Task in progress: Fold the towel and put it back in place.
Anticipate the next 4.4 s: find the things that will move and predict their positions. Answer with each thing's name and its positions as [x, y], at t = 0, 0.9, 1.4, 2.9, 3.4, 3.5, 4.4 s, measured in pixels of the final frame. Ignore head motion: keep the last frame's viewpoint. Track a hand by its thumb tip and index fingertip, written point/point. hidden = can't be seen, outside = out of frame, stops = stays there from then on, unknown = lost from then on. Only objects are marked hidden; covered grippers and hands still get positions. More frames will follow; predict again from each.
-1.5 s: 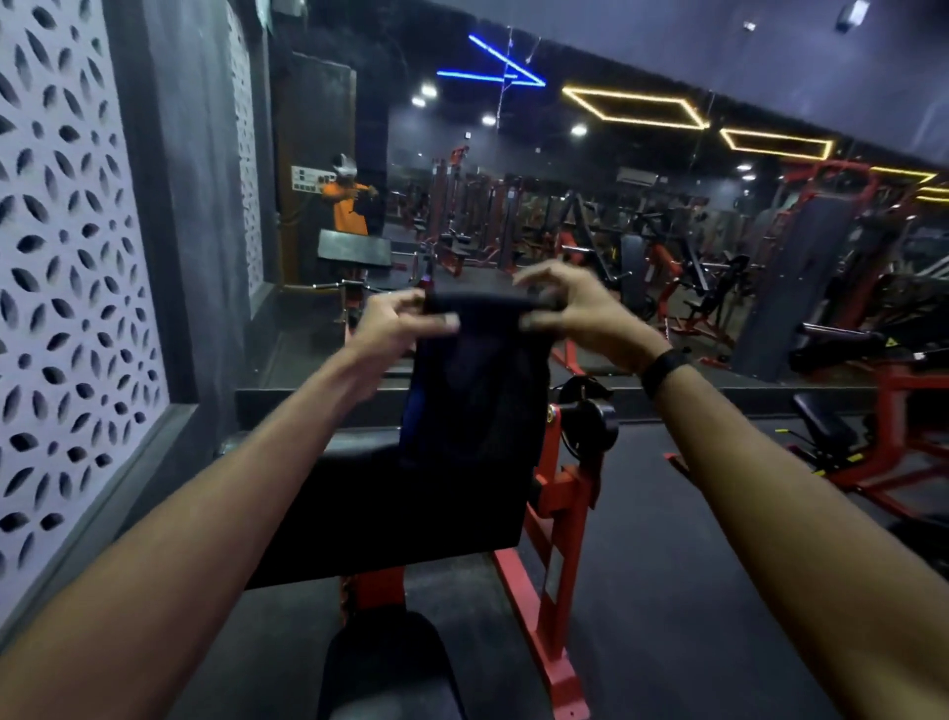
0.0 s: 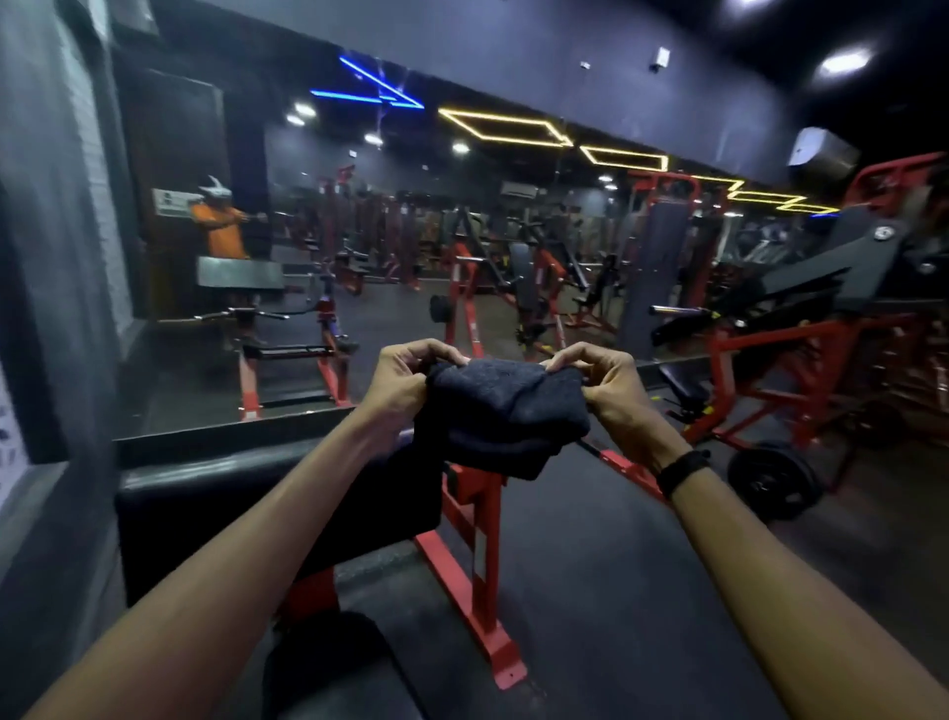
dark navy towel: [501, 414] outside hidden hidden hidden hidden hidden
left hand: [450, 394]/[466, 373] outside unknown
right hand: [558, 402]/[550, 380] outside unknown

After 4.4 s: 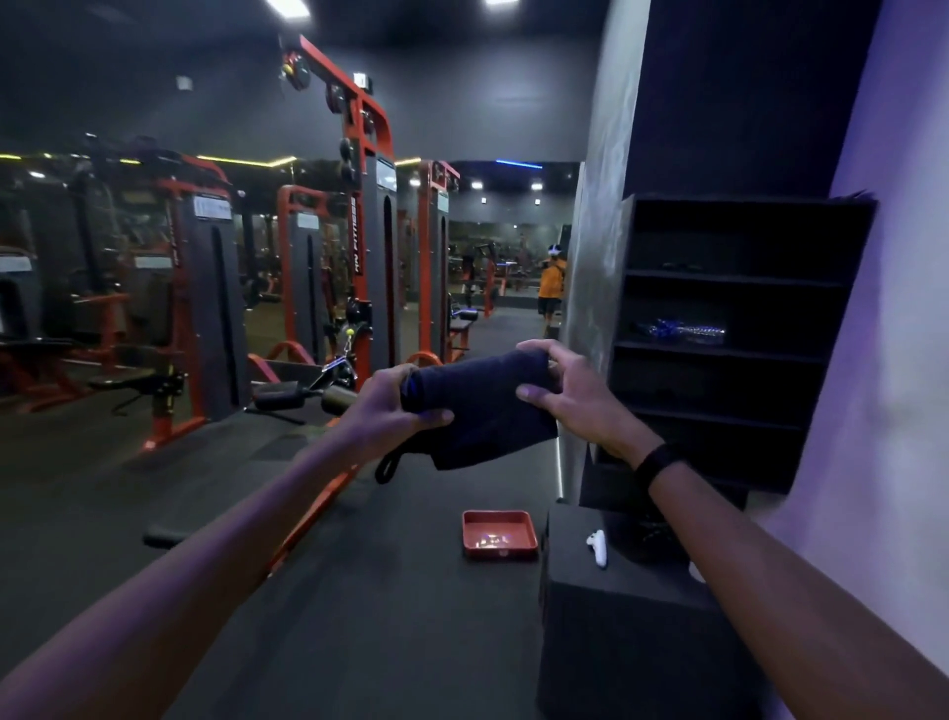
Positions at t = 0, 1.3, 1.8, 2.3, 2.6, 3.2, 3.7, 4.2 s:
dark navy towel: [479, 407] [445, 306] [456, 303] [481, 307] [489, 314] [494, 339] [518, 356] [513, 395]
left hand: [452, 418]/[443, 390] [433, 309]/[431, 302] [447, 303]/[444, 298] [474, 305]/[470, 301] [482, 311]/[479, 309] [488, 332]/[489, 335] [512, 347]/[514, 353] [509, 387]/[509, 391]
right hand: [521, 390]/[517, 348] [458, 296]/[460, 279] [469, 295]/[471, 282] [494, 303]/[497, 293] [500, 309]/[505, 301] [504, 329]/[516, 336] [524, 354]/[528, 358] [521, 395]/[522, 399]

